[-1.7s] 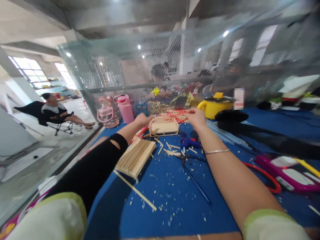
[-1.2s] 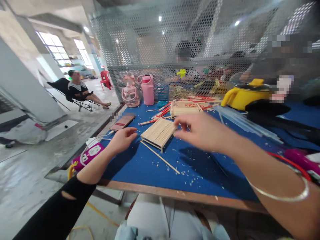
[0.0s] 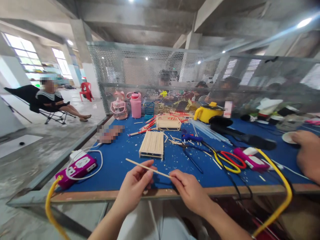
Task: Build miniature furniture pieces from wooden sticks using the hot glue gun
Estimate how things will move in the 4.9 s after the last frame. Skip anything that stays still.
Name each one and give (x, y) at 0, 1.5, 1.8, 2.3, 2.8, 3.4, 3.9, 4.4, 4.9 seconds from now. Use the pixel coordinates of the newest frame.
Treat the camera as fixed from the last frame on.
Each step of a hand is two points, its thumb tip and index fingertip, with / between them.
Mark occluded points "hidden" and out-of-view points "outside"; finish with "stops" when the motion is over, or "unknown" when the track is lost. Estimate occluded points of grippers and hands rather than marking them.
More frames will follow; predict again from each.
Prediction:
long wooden stick: (149, 168) (156, 153) (156, 153) (155, 151) (155, 152) (155, 153) (153, 153) (162, 156) (170, 158)
left hand: (151, 170)/(151, 162) (139, 154)/(141, 151) (140, 153)/(141, 150) (141, 149)/(141, 147) (141, 152)/(141, 150) (142, 152)/(141, 151) (142, 152)/(142, 151) (158, 158)/(160, 153) (168, 160)/(165, 164)
right hand: (173, 177)/(170, 182) (170, 156)/(168, 156) (170, 155)/(168, 155) (172, 155)/(169, 154) (172, 155)/(169, 154) (171, 155)/(169, 155) (165, 155)/(163, 155) (168, 156)/(164, 156) (180, 159)/(176, 152)

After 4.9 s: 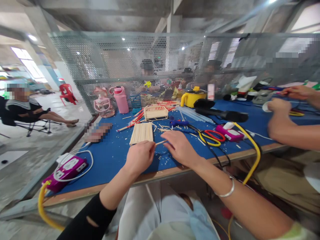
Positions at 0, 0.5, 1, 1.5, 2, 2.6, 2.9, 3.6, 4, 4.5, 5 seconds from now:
long wooden stick: (158, 143) (149, 132) (168, 141) (149, 131) (152, 133) (157, 138) (154, 136) (154, 139) (144, 144) (149, 142) (142, 142)
blue-handled cutting pliers: (179, 131) (183, 131) (174, 137) (172, 145) (169, 150) (167, 151) (166, 147) (167, 148) (175, 140) (175, 133) (175, 133)
left hand: (155, 145)/(154, 149) (147, 142)/(149, 145) (166, 153)/(169, 157) (148, 138)/(152, 142) (151, 140)/(155, 147) (154, 144)/(158, 153) (153, 141)/(156, 150) (156, 143)/(157, 152) (144, 146)/(148, 143) (149, 144)/(151, 132) (131, 144)/(132, 137)
right hand: (166, 142)/(162, 136) (180, 133)/(182, 137) (176, 158)/(178, 152) (185, 162)/(176, 158) (184, 165)/(173, 164) (174, 162)/(161, 149) (171, 155)/(161, 150) (178, 155)/(167, 152) (174, 146)/(179, 137) (153, 144)/(149, 147) (154, 140)/(152, 141)

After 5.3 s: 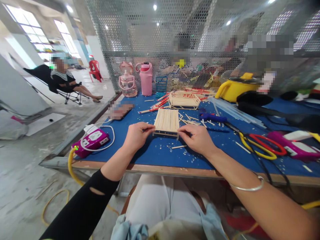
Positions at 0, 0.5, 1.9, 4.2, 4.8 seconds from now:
long wooden stick: (166, 131) (166, 131) (166, 131) (175, 143) (186, 157)
red and yellow scissors: (251, 141) (251, 141) (251, 141) (284, 145) (206, 169)
left hand: (154, 129)/(156, 127) (154, 129)/(154, 128) (156, 129)/(154, 130) (176, 142)/(180, 146) (193, 157)/(192, 163)
right hand: (180, 132)/(177, 133) (180, 132)/(180, 134) (180, 130)/(180, 132) (262, 149)/(264, 137) (196, 190)/(197, 157)

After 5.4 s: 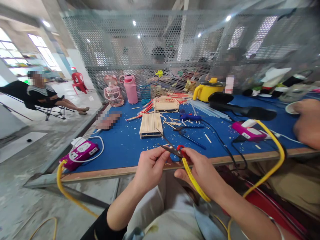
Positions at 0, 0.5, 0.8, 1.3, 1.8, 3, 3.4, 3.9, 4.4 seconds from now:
long wooden stick: (166, 151) (163, 149) (164, 148) (160, 133) (161, 110) (161, 119) (157, 116) (163, 121) (157, 119)
red and yellow scissors: (183, 158) (183, 155) (182, 154) (177, 139) (176, 110) (171, 124) (180, 116) (180, 122) (172, 116)
left hand: (169, 151)/(170, 163) (164, 149)/(163, 162) (166, 148)/(166, 159) (161, 134)/(162, 144) (163, 108)/(165, 113) (158, 123)/(164, 124) (157, 116)/(161, 119) (161, 122)/(165, 124) (157, 119)/(161, 120)
right hand: (172, 171)/(178, 156) (172, 165)/(179, 158) (172, 163)/(179, 157) (169, 146)/(180, 148) (169, 115)/(171, 116) (164, 138)/(166, 120) (173, 121)/(171, 112) (170, 129)/(174, 115) (165, 117)/(163, 112)

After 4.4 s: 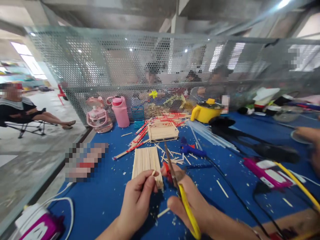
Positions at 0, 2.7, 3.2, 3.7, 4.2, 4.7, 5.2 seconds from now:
long wooden stick: (153, 174) hidden hidden hidden (152, 166) (157, 177) (157, 177)
red and yellow scissors: (178, 187) hidden hidden (208, 165) (175, 162) (170, 172) (169, 173)

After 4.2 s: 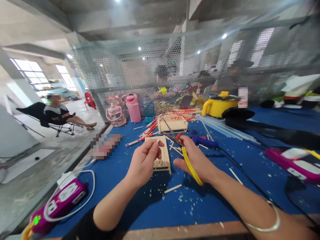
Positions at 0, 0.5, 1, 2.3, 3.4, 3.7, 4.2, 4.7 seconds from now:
long wooden stick: (158, 141) (162, 151) (162, 152) (161, 152) (154, 149) (161, 151) (158, 157) (160, 162)
red and yellow scissors: (182, 146) (176, 155) (176, 155) (176, 157) (241, 157) (237, 158) stops
left hand: (158, 144)/(162, 148) (163, 152)/(168, 154) (163, 153)/(169, 153) (164, 156)/(163, 167) (156, 152)/(161, 144) (159, 155)/(162, 143) (150, 169)/(148, 157) (153, 171)/(150, 159)
right hand: (170, 161)/(175, 141) (165, 176)/(168, 148) (166, 179)/(170, 152) (166, 165)/(176, 162) (213, 134)/(232, 141) (167, 154)/(162, 154) (167, 158)/(167, 162) (171, 159)/(170, 161)

